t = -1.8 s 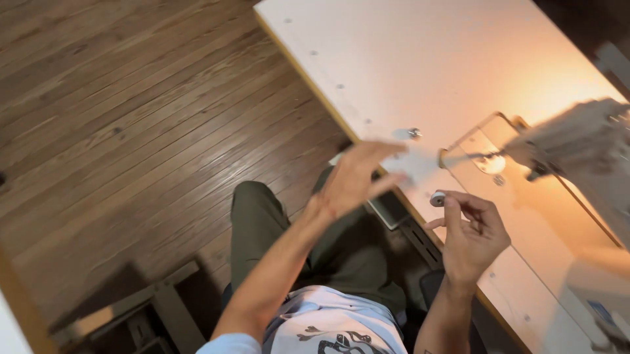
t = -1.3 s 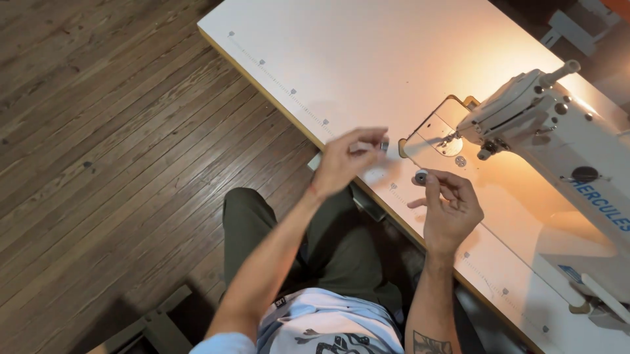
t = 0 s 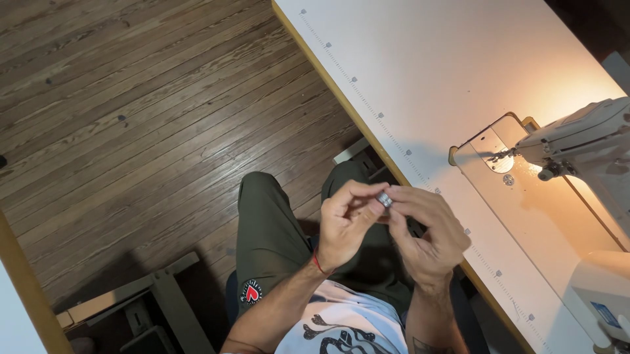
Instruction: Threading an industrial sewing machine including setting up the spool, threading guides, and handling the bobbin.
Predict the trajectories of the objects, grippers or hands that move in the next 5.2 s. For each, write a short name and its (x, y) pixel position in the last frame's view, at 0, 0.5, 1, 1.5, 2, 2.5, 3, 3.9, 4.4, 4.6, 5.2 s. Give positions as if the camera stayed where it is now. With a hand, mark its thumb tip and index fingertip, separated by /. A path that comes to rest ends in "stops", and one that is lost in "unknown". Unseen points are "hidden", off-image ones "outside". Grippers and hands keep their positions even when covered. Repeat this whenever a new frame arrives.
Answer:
shiny metal bobbin case: (383, 199) (366, 207) (355, 203) (351, 209) (355, 223) (347, 229) (344, 249) (357, 240) hidden hidden hidden
left hand: (375, 202)/(383, 188) (358, 208)/(364, 194) (347, 207)/(351, 193) (348, 214)/(348, 199) (356, 229)/(355, 212) (348, 235)/(343, 221) (346, 252)/(344, 241) (355, 241)/(359, 232) (400, 248)/(412, 238) (424, 234)/(437, 223) (380, 170)/(384, 165)
right hand: (389, 208)/(398, 203) (383, 218)/(391, 212) (360, 231)/(366, 225) (392, 209)/(392, 206) (379, 191)/(380, 186) (394, 176)/(394, 177) (387, 174)/(390, 173) (458, 257)/(469, 244) (409, 252)/(413, 244) (418, 254)/(423, 246) (461, 245)/(466, 231)

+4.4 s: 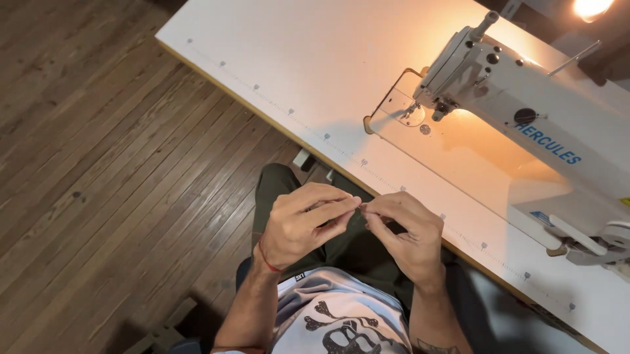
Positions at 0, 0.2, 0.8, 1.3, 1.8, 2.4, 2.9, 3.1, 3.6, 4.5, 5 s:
left hand: (352, 214)/(355, 200) (375, 190)/(379, 175) (339, 144)/(342, 138) unknown
right hand: (369, 213)/(368, 204) (386, 210)/(387, 201) (430, 184)/(431, 168) (442, 155)/(449, 153) (442, 156)/(447, 157) (446, 149)/(448, 154) (446, 150)/(448, 156) (446, 152)/(449, 157) (447, 154)/(450, 158) outside outside

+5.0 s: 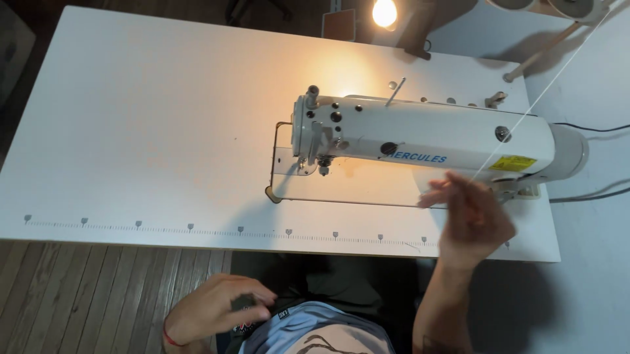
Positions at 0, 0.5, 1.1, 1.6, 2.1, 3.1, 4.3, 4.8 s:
long white sewing thread: (522, 120) (463, 139) (470, 166) (450, 184) (453, 183) (496, 74) (495, 64) (484, 71)
left hand: (269, 307)/(271, 292) (416, 212)/(417, 193) (373, 232)/(374, 219) (308, 224)/(299, 220) (275, 227)/(266, 224) (306, 233)/(292, 228) (322, 209)/(312, 206) (318, 209)/(308, 207)
right hand: (456, 183)/(457, 171) (396, 219)/(408, 201) (415, 216)/(410, 209) (474, 174)/(475, 182) (533, 168)/(533, 166) (531, 211)/(531, 205) (437, 244)/(428, 250) unknown

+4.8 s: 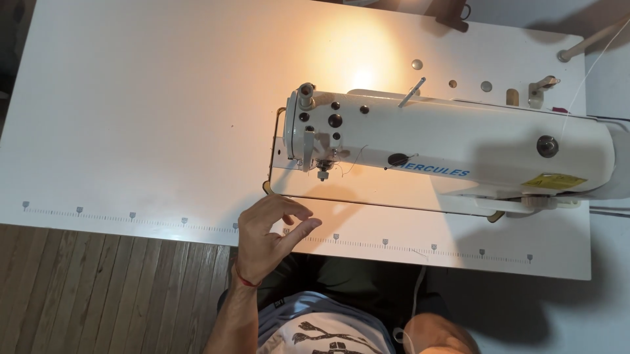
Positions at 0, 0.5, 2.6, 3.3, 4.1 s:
long white sewing thread: (558, 83) (532, 105) (553, 91) (563, 105) (573, 99)
left hand: (317, 220)/(306, 217) (320, 222)/(308, 217) (310, 220)/(299, 214) (322, 170)/(303, 157) (402, 99)/(402, 76)

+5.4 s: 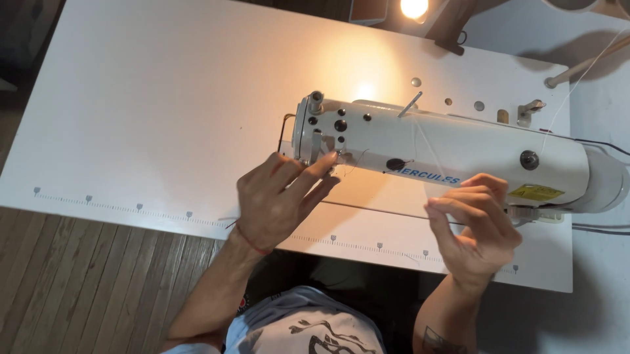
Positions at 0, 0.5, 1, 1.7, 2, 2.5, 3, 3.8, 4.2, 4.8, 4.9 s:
long white sewing thread: (431, 152) (436, 157) (418, 150) (419, 131) (414, 130) (353, 164) (348, 160) (346, 173) (350, 163) (350, 155) (349, 156)
short scrap of thread: (351, 163) (348, 164) (326, 203) (306, 211) stops
left hand: (334, 177)/(327, 157) (338, 168)/(330, 171) (318, 252)/(312, 251) (262, 292)/(265, 262) (321, 199)/(313, 178) (343, 175)/(338, 176) (343, 160)/(341, 144) (349, 187)/(341, 184) (341, 169)/(333, 169) (342, 160)/(337, 154) (342, 159)/(336, 154)
right hand: (426, 201)/(437, 204) (433, 202)/(442, 209) (417, 192)/(427, 196) (367, 165)/(373, 164) (355, 166)/(362, 161) (351, 174)/(361, 151) (348, 165)/(357, 157) (347, 180)/(348, 177) (359, 164)/(364, 170) (356, 159)/(362, 167) (357, 159)/(362, 166)

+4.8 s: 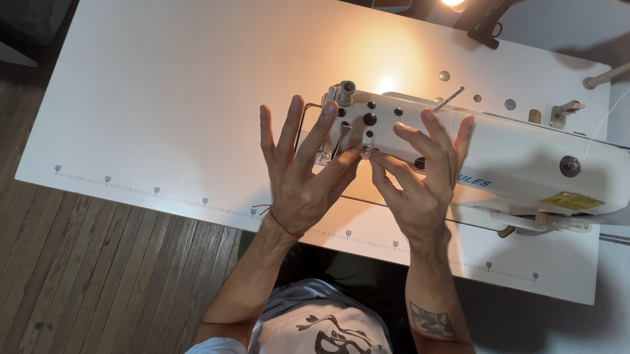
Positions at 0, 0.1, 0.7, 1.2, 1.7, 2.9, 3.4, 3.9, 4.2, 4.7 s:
long white sewing thread: (367, 152) (366, 153) (361, 153) (384, 181) (395, 192) (441, 144) (433, 163) (427, 161) (435, 149) (441, 160)
left hand: (359, 157)/(354, 151) (358, 156)/(353, 151) (358, 155)/(348, 154) (348, 209)/(339, 210) (363, 267)/(355, 264) (357, 278)/(355, 273) (351, 282)/(349, 277) stops
right hand: (374, 156)/(380, 165) (374, 156)/(380, 164) (364, 153)/(372, 159) (397, 197)/(407, 202) (409, 214)/(427, 209) (417, 181)/(426, 184) (454, 181)/(465, 182) (462, 166)/(467, 166) (432, 184)/(453, 170) (443, 188)/(451, 185)

